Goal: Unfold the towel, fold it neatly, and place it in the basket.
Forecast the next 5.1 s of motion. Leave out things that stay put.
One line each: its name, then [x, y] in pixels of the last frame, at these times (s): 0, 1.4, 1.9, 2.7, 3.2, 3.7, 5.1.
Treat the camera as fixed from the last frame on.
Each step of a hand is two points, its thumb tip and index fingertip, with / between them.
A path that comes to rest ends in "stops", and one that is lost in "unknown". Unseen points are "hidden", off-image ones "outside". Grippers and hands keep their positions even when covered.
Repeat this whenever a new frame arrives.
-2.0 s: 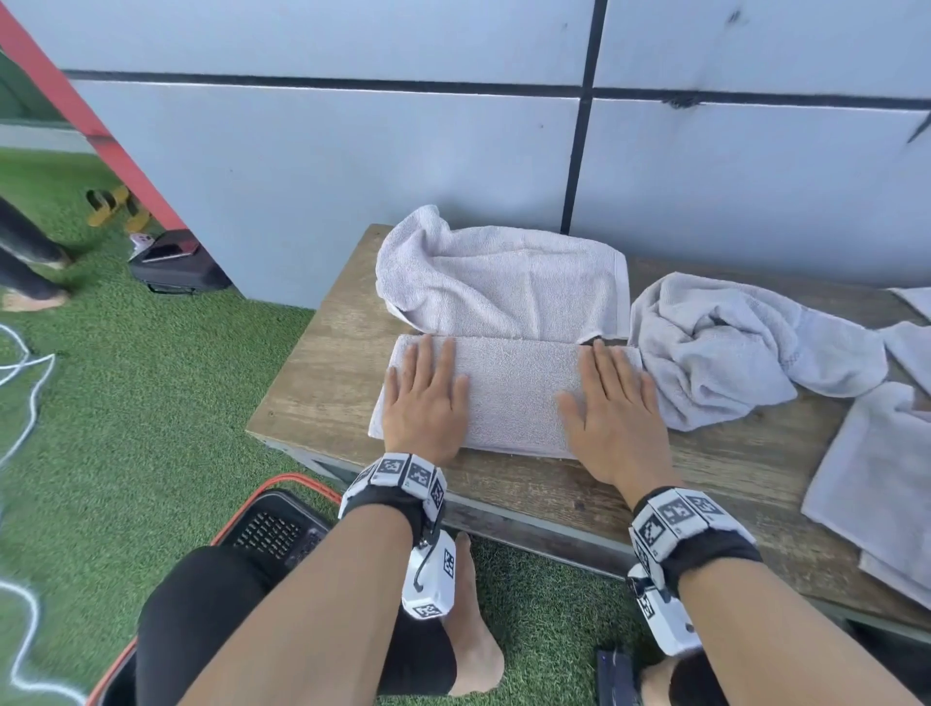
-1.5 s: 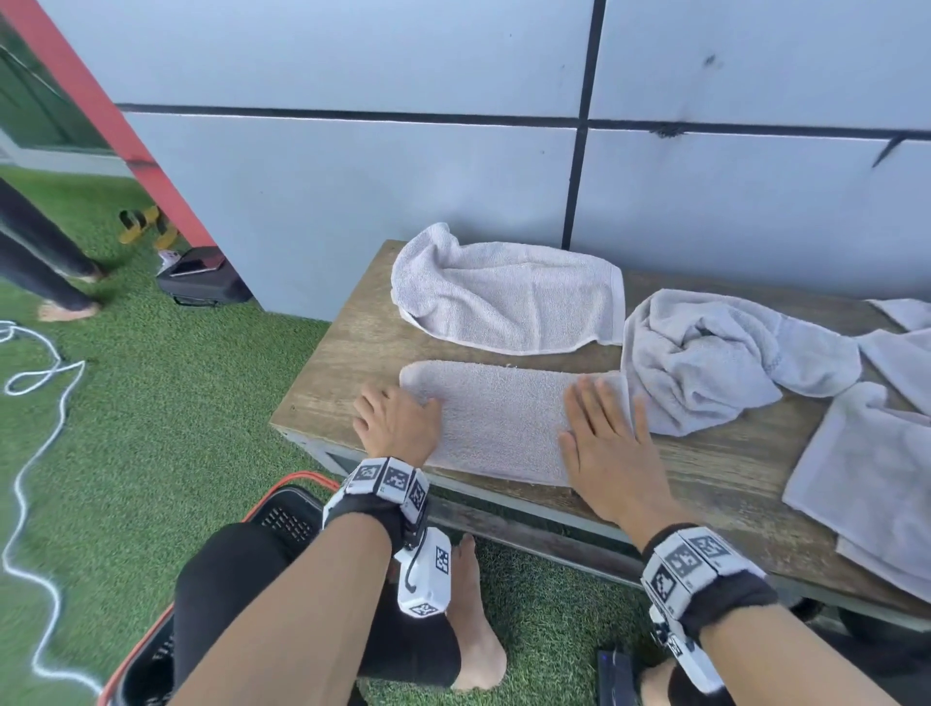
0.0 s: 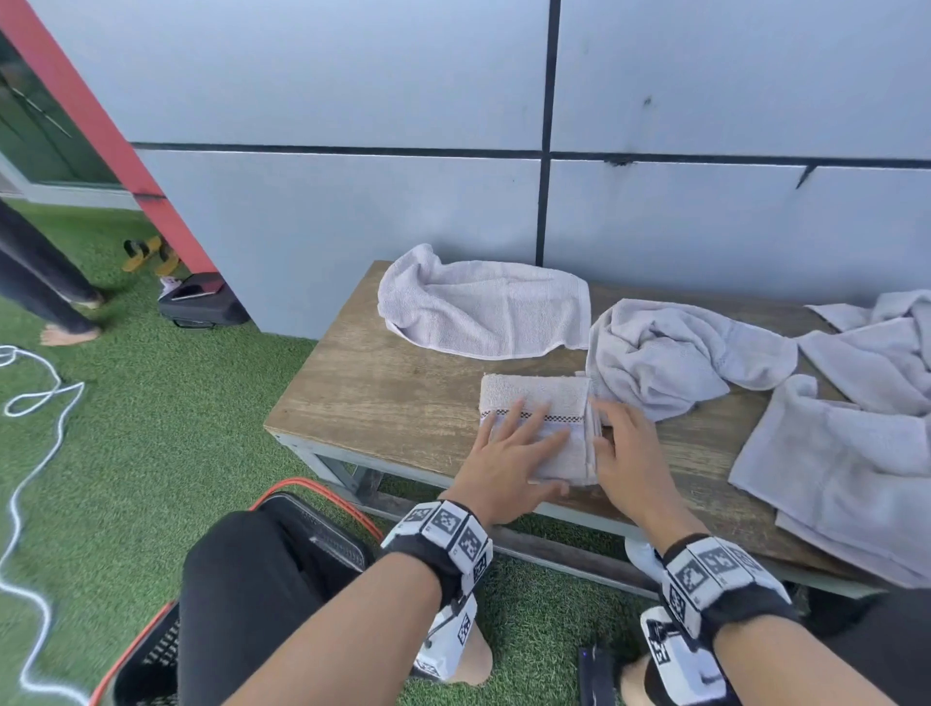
white towel with checkered stripe: [538, 425] [542, 427] [532, 429] [174, 367] [193, 635] [229, 653] hidden
left hand: [568, 482]/[569, 423] [560, 443]/[536, 393] [525, 426]/[491, 424] [111, 371]/[108, 348] [180, 649]/[159, 661] [211, 705]/[198, 677] [447, 339]/[447, 337]
right hand: [597, 439]/[591, 409] [559, 429]/[561, 390] [555, 428]/[563, 388] [228, 336]/[234, 352] [221, 595]/[236, 530] [256, 631]/[246, 635] [509, 337]/[507, 347]

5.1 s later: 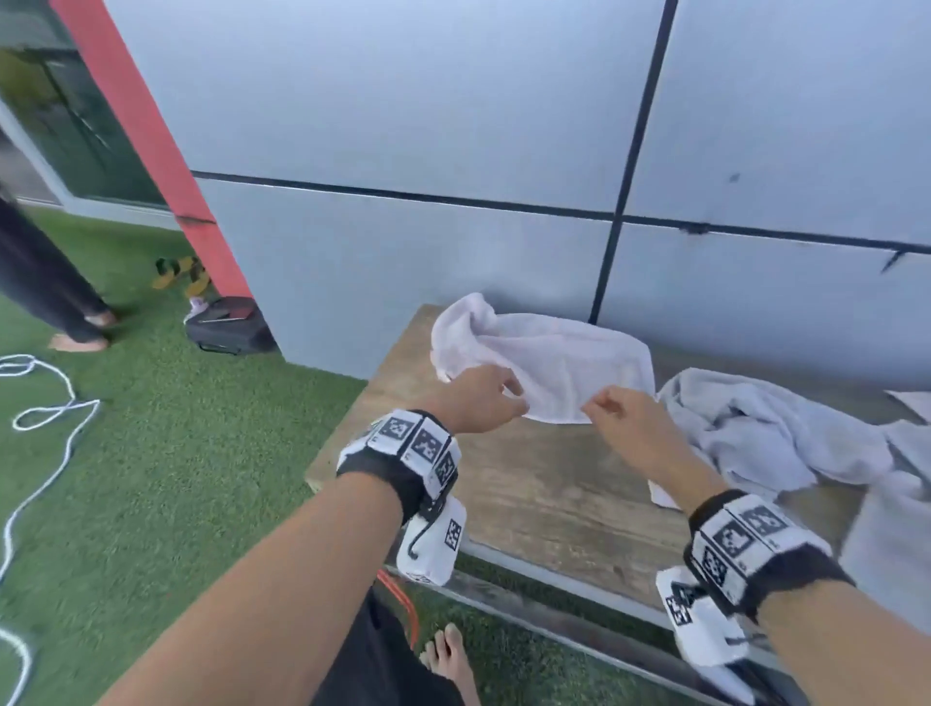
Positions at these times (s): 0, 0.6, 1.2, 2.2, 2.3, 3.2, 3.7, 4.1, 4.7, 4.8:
white towel with checkered stripe: [545, 361] [543, 363] [655, 384] [668, 474] [678, 479] [773, 510] [736, 537] [736, 379] [613, 259] [611, 267]
left hand: [523, 403]/[519, 399] [552, 436]/[548, 419] [557, 345]/[540, 356] [693, 360]/[689, 359] [708, 363]/[697, 360] [644, 431]/[623, 455] [699, 511]/[686, 523] [724, 314]/[736, 322] [532, 216]/[528, 234] [528, 217]/[527, 235]
right hand: [589, 406]/[586, 417] [606, 436]/[597, 428] [840, 241]/[815, 238] [695, 384]/[705, 361] [717, 363]/[732, 378] [873, 423]/[917, 470] [754, 513]/[773, 533] [753, 318]/[746, 319] [696, 218]/[705, 239] [681, 226]/[690, 243]

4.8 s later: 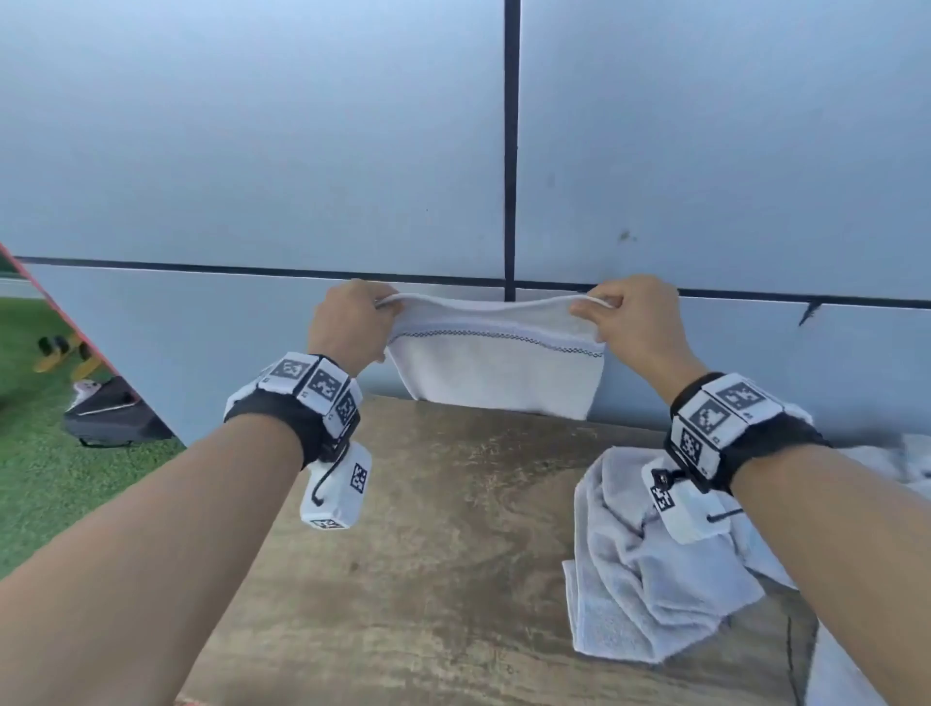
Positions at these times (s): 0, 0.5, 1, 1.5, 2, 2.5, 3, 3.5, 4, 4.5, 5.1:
white towel with checkered stripe: [498, 354] [482, 371] [456, 512] [433, 658] outside [420, 702] [453, 576] [455, 585] [453, 584] [445, 579] [429, 534]
left hand: [392, 302]/[393, 323] [362, 328]/[379, 336] [323, 553]/[305, 564] [209, 680]/[180, 699] outside [249, 580]/[239, 594] [354, 454]/[347, 458] [373, 463]/[356, 463] [361, 450]/[353, 466] [328, 441]/[324, 458] [250, 393]/[268, 385]
right hand: [571, 300]/[584, 319] [568, 339]/[612, 354] [595, 578]/[612, 604] outside outside [585, 549]/[585, 568] [557, 439]/[562, 451] [536, 458]/[543, 455] [532, 467]/[538, 471] [536, 444]/[533, 448] [585, 397]/[583, 397]

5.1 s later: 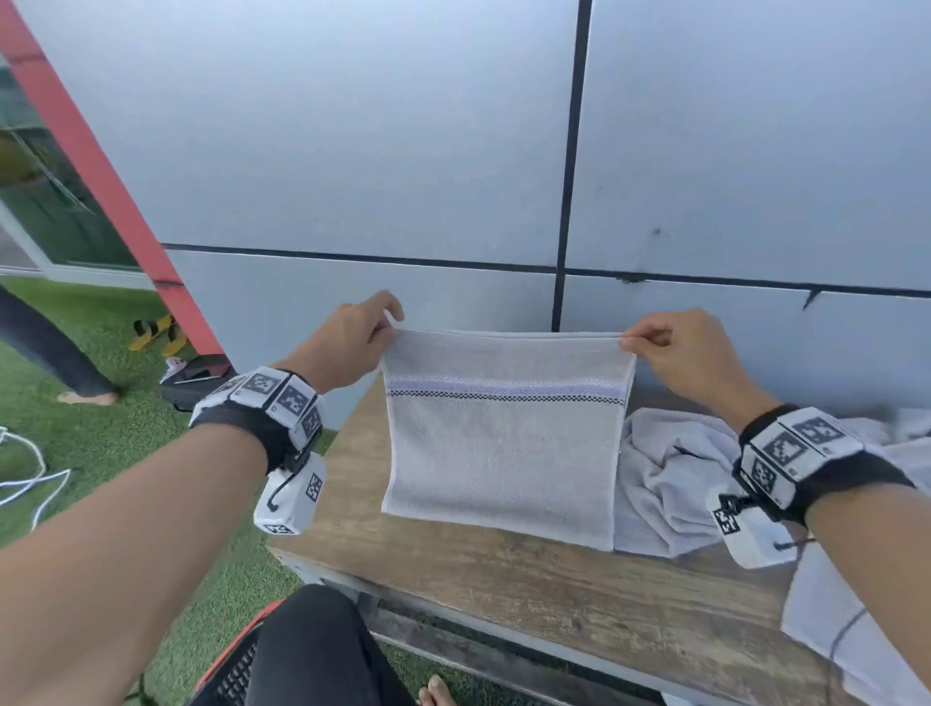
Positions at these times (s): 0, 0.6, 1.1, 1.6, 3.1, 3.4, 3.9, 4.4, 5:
white towel with checkered stripe: [506, 435] [509, 461] [506, 552] [502, 507] [504, 563] [511, 566] [512, 568] [508, 426] [512, 518]
left hand: [385, 329]/[396, 326] [369, 449]/[375, 456] [382, 571]/[384, 583] [384, 467]/[385, 477] [401, 514]/[387, 525] [404, 511]/[392, 526] [405, 513]/[401, 506] [382, 466]/[379, 457] [405, 559]/[386, 579]
right hand: [623, 343]/[622, 343] [654, 462]/[650, 477] [643, 584]/[639, 585] [597, 446]/[596, 453] [603, 506]/[598, 517] [622, 508]/[612, 516] [618, 504]/[610, 507] [634, 445]/[619, 433] [637, 537]/[656, 562]

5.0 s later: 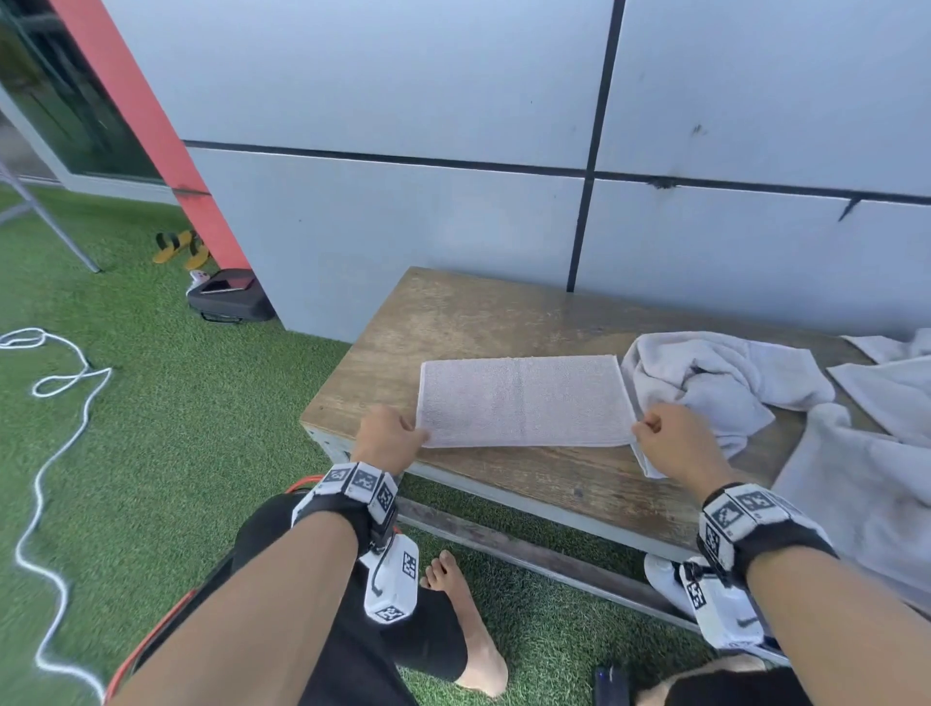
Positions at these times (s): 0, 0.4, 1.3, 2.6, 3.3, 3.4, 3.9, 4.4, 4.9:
white towel with checkered stripe: [525, 402] [523, 402] [520, 400] [515, 405] [544, 450] [545, 453] [547, 451] [553, 443] [561, 457]
left hand: [426, 433]/[409, 445] [413, 425]/[404, 435] [507, 389]/[506, 359] [474, 406]/[447, 378] [456, 515]/[498, 447] [450, 513]/[501, 442] [492, 497]/[521, 445] [509, 510]/[527, 454] [529, 433]/[505, 456]
right hand: [641, 425]/[656, 444] [632, 434]/[656, 437] [518, 392]/[521, 360] [532, 414]/[539, 411] [604, 507]/[585, 439] [611, 522]/[586, 446] [624, 530]/[571, 460] [579, 460]/[582, 489] [599, 441]/[610, 466]

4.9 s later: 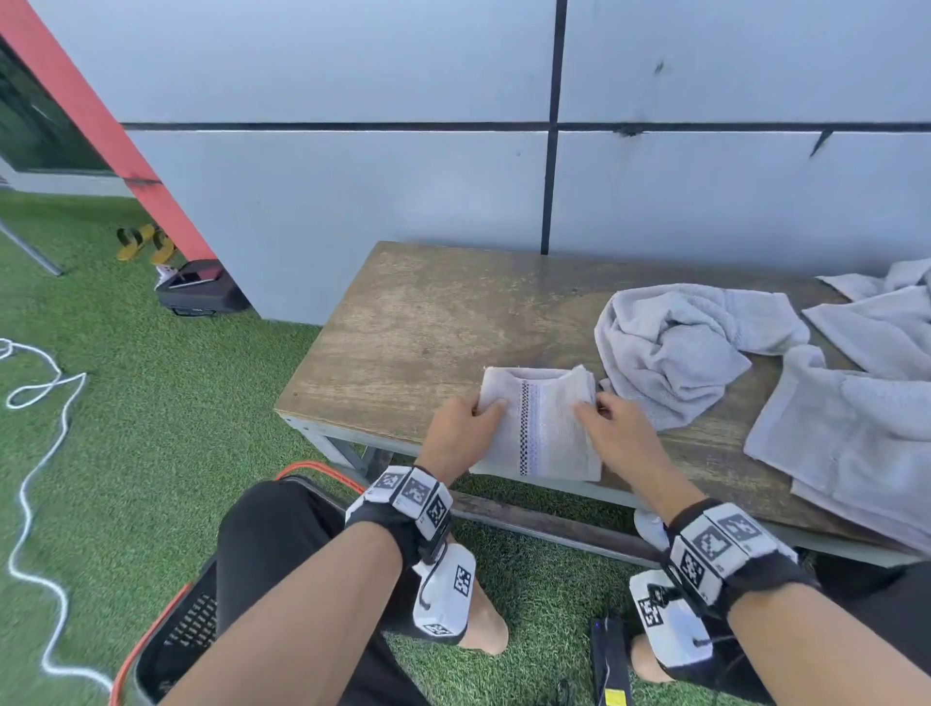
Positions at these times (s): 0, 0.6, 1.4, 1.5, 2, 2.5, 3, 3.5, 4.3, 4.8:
white towel with checkered stripe: [538, 422] [541, 416] [537, 417] [535, 417] [492, 364] [69, 457] [278, 574] [301, 563] [278, 556] hidden
left hand: [506, 401]/[482, 426] [502, 387]/[486, 412] [499, 396]/[485, 413] [497, 401]/[485, 419] [440, 336]/[452, 358] [39, 445]/[85, 444] [270, 598]/[260, 605] [300, 584]/[280, 594] [242, 507]/[252, 503] [341, 328]/[344, 342]
right hand: [576, 403]/[588, 427] [585, 403]/[592, 419] [580, 399]/[598, 440] [566, 400]/[584, 429] [521, 332]/[529, 343] [132, 370]/[157, 377] [293, 537]/[299, 506] [318, 540]/[313, 535] [154, 440]/[161, 445] [365, 299]/[369, 312]

